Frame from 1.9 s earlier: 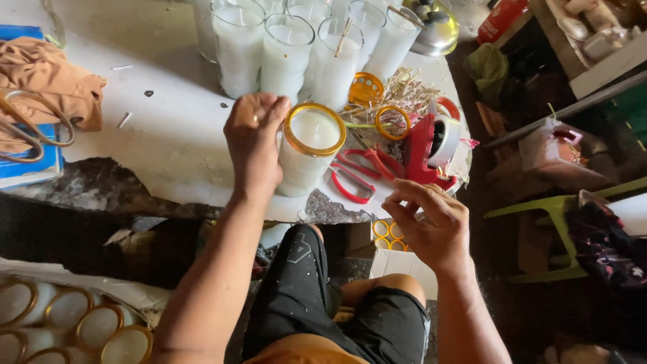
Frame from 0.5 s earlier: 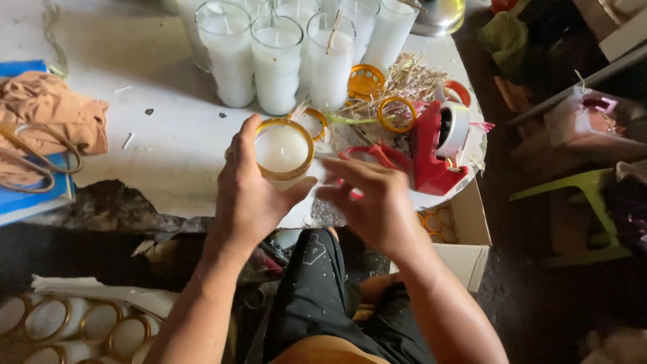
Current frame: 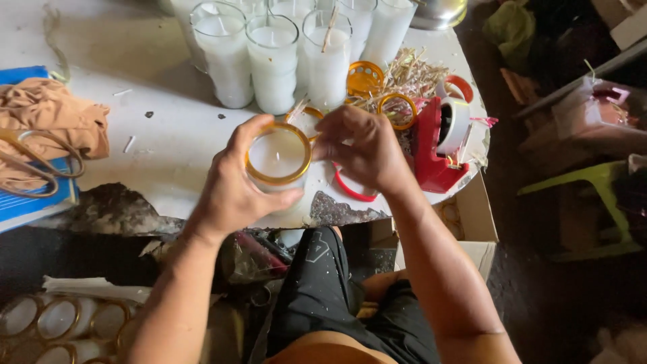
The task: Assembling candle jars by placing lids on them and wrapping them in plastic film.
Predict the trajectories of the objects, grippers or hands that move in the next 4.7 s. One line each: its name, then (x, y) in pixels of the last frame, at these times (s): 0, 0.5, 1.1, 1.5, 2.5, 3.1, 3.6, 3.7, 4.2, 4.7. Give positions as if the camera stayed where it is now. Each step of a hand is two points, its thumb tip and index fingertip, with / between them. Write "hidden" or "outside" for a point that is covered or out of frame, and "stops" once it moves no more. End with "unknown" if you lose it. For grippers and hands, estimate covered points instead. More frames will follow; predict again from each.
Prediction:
white glass candle with gold rim: (277, 165) (276, 165) (271, 161) (181, 128) (150, 117) stops
white glass candle: (226, 57) (226, 57) (226, 57) (226, 57) (235, 79) (314, 165) (314, 163) (315, 164) (318, 161) (320, 160)
left hand: (298, 193)/(268, 118) (288, 199)/(253, 118) (292, 202)/(243, 132) (216, 151)/(139, 117) (265, 112)/(200, 60) (337, 201)/(289, 137) (335, 193)/(291, 140) stops
right hand: (311, 152)/(320, 136) (318, 129)/(303, 120) (310, 157)/(303, 132) (298, 169)/(302, 153) (296, 175)/(293, 166) (311, 134)/(301, 115) (301, 123)/(295, 121) (304, 122)/(296, 120) (303, 143)/(301, 117) (318, 140)/(311, 118)

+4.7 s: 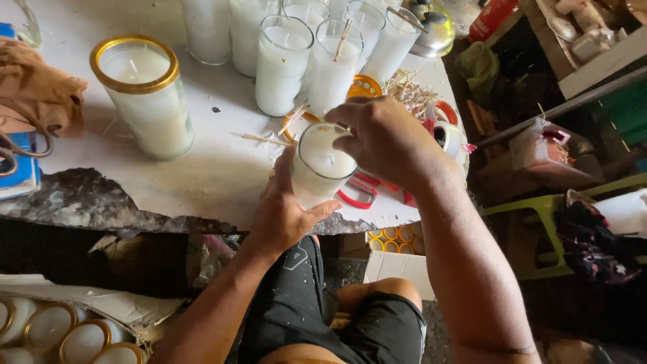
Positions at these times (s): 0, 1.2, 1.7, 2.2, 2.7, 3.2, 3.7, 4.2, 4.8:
white glass candle: (323, 166) (318, 164) (319, 161) (319, 161) (319, 159) (319, 157) (320, 159) (343, 149) (321, 167)
gold ring lid: (397, 127) (397, 127) (397, 127) (397, 127) (397, 126) (400, 113) (330, 144) (436, 142) (423, 171)
left hand: (337, 205)/(296, 144) (339, 200)/(293, 145) (323, 200)/(288, 140) (331, 196)/(288, 138) (331, 196)/(287, 136) (334, 197)/(286, 135) (340, 189)/(290, 111) (368, 179)/(330, 115) (333, 207)/(302, 133)
right hand: (331, 146)/(327, 123) (318, 128)/(310, 123) (352, 125)/(344, 113) (393, 110)/(391, 108) (385, 143)/(384, 138) (391, 131)/(393, 117) (342, 171)/(337, 167) (433, 165)/(433, 162) (423, 199)/(423, 194)

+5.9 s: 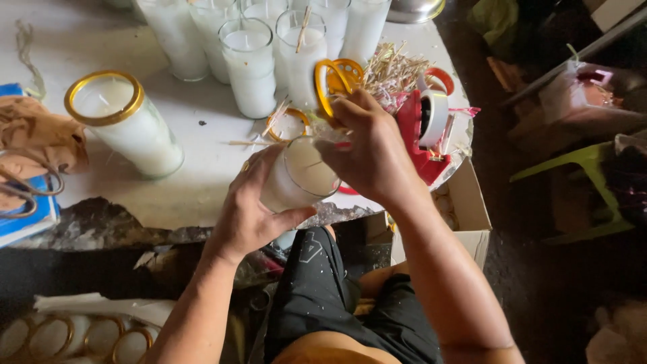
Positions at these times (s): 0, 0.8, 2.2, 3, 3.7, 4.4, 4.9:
white glass candle: (300, 176) (278, 161) (268, 175) (271, 177) (291, 182) (285, 201) (273, 213)
gold ring lid: (333, 91) (390, 150) (323, 154) (300, 146) (296, 171) (340, 161) (337, 160)
left hand: (315, 211)/(282, 145) (279, 195)/(255, 139) (272, 215)/(230, 171) (268, 215)/(234, 173) (291, 220)/(260, 178) (290, 235)/(252, 197) (272, 244)/(239, 212)
right hand: (318, 142)/(338, 135) (374, 176)/(372, 170) (303, 191)/(302, 192) (281, 188)/(280, 189) (320, 193)/(310, 187) (323, 201)/(315, 195) (327, 195)/(304, 183)

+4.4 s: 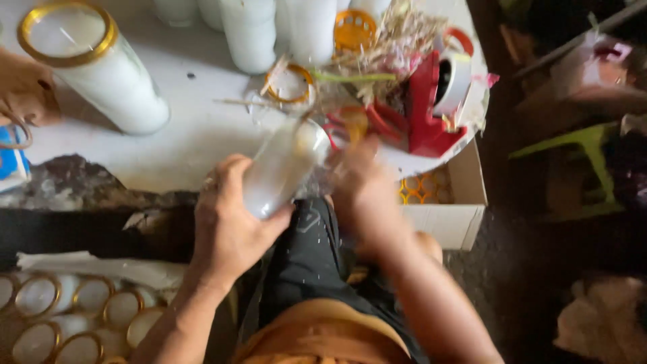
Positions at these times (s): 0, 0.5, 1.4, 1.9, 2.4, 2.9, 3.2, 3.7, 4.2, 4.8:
white glass candle: (284, 169) (271, 180) (260, 190) (256, 186) (246, 162) (229, 189) (224, 187) (224, 189) (286, 221) (298, 131)
gold ring lid: (349, 126) (346, 125) (336, 111) (337, 125) (345, 127) (302, 142) (315, 127) (315, 130) (343, 130) (378, 86)
left hand: (289, 205)/(248, 162) (269, 215)/(233, 178) (216, 206)/(257, 198) (227, 216)/(264, 180) (282, 185)/(242, 132) (251, 215)/(203, 175) (239, 205)/(202, 174) (250, 210)/(198, 175) (284, 251)/(264, 212) (318, 174)/(278, 109)
right hand: (327, 170)/(318, 163) (332, 164)/(307, 149) (329, 162)/(326, 160) (327, 152)/(319, 140) (331, 156)/(326, 146) (310, 166)/(300, 169) (309, 156)/(299, 153) (308, 161)/(300, 159) (340, 161)/(323, 155) (378, 119)/(372, 114)

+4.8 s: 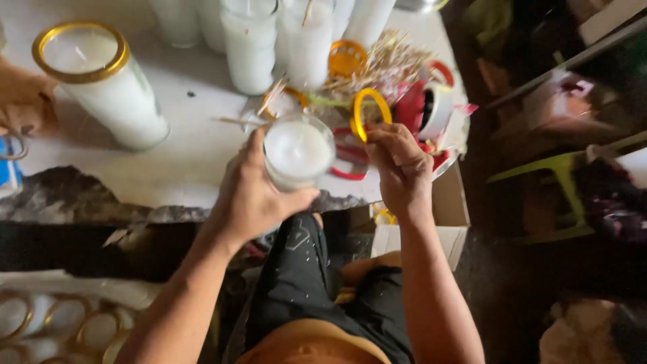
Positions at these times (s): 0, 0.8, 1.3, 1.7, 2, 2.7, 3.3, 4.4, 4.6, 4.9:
white glass candle: (297, 154) (295, 147) (303, 144) (311, 141) (311, 139) (312, 136) stops
gold ring lid: (372, 115) (298, 129) (308, 125) (314, 122) (315, 121) stops
left hand: (314, 194)/(278, 133) (313, 173)/(282, 101) (310, 168)/(303, 94) (318, 163)/(298, 89) (318, 158)/(297, 88) (320, 155)/(301, 83) (320, 159)/(297, 78) (420, 150)/(440, 173) (437, 167)/(440, 175) (434, 169)/(436, 176)
right hand: (371, 145)/(366, 141) (307, 155)/(299, 149) (325, 157)/(338, 105) (336, 152)/(352, 106) (333, 146)/(349, 105) (336, 144)/(350, 104) (335, 150)/(353, 103) (462, 306)/(515, 298) (433, 302)/(459, 294) (412, 279)/(430, 270)

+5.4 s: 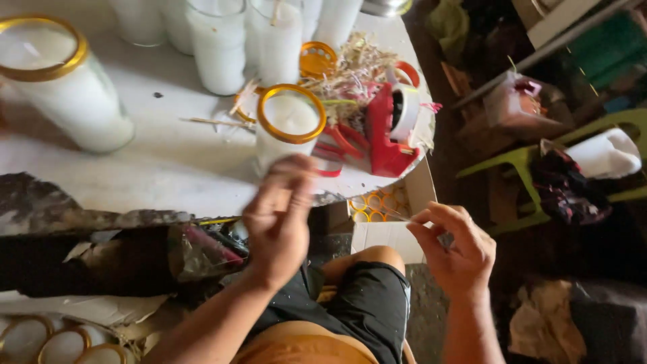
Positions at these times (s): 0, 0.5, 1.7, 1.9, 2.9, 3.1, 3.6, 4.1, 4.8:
white glass candle: (286, 129) (285, 131) (290, 132) (284, 137) (285, 154) (286, 144) (288, 141) (280, 132) (283, 134)
gold ring lid: (291, 113) (289, 110) (293, 117) (288, 119) (287, 137) (288, 127) (291, 124) (281, 116) (286, 113)
strip of clear tape: (392, 211) (350, 167) hidden hidden hidden hidden hidden hidden hidden
left hand: (312, 178)/(320, 179) (248, 111)/(254, 113) (313, 154)/(273, 84) (293, 176)/(273, 85) (278, 187)/(275, 67) (261, 158)/(248, 79) (303, 168)/(279, 90) (314, 152)/(263, 86) (297, 169)/(257, 84)
right hand: (407, 223)/(424, 208) (370, 179)/(368, 170) (332, 111)/(325, 100) (319, 143)/(315, 125) (323, 154)/(309, 88) (323, 128)/(322, 108) (318, 107)/(304, 94) (328, 116)/(317, 97) (336, 116)/(320, 90)

